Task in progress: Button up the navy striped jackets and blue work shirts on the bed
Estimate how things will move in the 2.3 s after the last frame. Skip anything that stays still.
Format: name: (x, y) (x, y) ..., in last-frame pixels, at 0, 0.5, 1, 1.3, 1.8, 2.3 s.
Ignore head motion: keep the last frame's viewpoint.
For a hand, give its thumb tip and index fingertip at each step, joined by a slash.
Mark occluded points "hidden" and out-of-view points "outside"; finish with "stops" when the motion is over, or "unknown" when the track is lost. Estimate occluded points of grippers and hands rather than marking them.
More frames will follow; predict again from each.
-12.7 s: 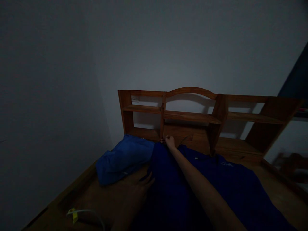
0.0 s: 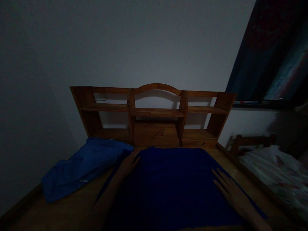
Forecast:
navy jacket: (171, 186) (172, 188) (172, 186) (170, 186) (168, 197) (167, 198)
left hand: (139, 158)/(141, 151) (165, 155)/(162, 150) (171, 156)/(165, 153) (167, 153)/(164, 155) unknown
right hand: (218, 189)/(212, 177) (228, 191)/(231, 174) outside/(171, 205) outside/(168, 214) outside/(172, 226) outside/(183, 217)

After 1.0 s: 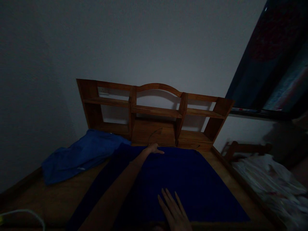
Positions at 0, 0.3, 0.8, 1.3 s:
navy jacket: (164, 182) (162, 181) (159, 189) (158, 191)
right hand: (161, 224)/(160, 197) (164, 225)/(157, 204) (166, 230)/(160, 215) (176, 228)/(170, 208)

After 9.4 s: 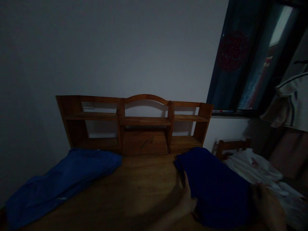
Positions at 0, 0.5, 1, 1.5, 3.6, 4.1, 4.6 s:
navy jacket: hidden (214, 183) (206, 176) stops
blue work shirt with neon stripe: (63, 180) (63, 180) (63, 180) (72, 176) (120, 208) outside hidden

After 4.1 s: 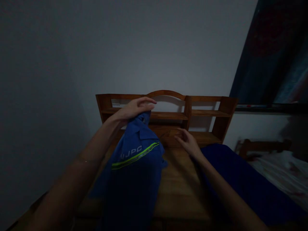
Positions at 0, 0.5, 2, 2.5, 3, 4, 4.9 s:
blue work shirt with neon stripe: (134, 180) (129, 186) hidden hidden (168, 185) (164, 179) (170, 169)
left hand: (152, 108)/(154, 104) (126, 67)/(126, 86) unknown
right hand: (177, 138)/(177, 129) (151, 153)/(148, 151) unknown

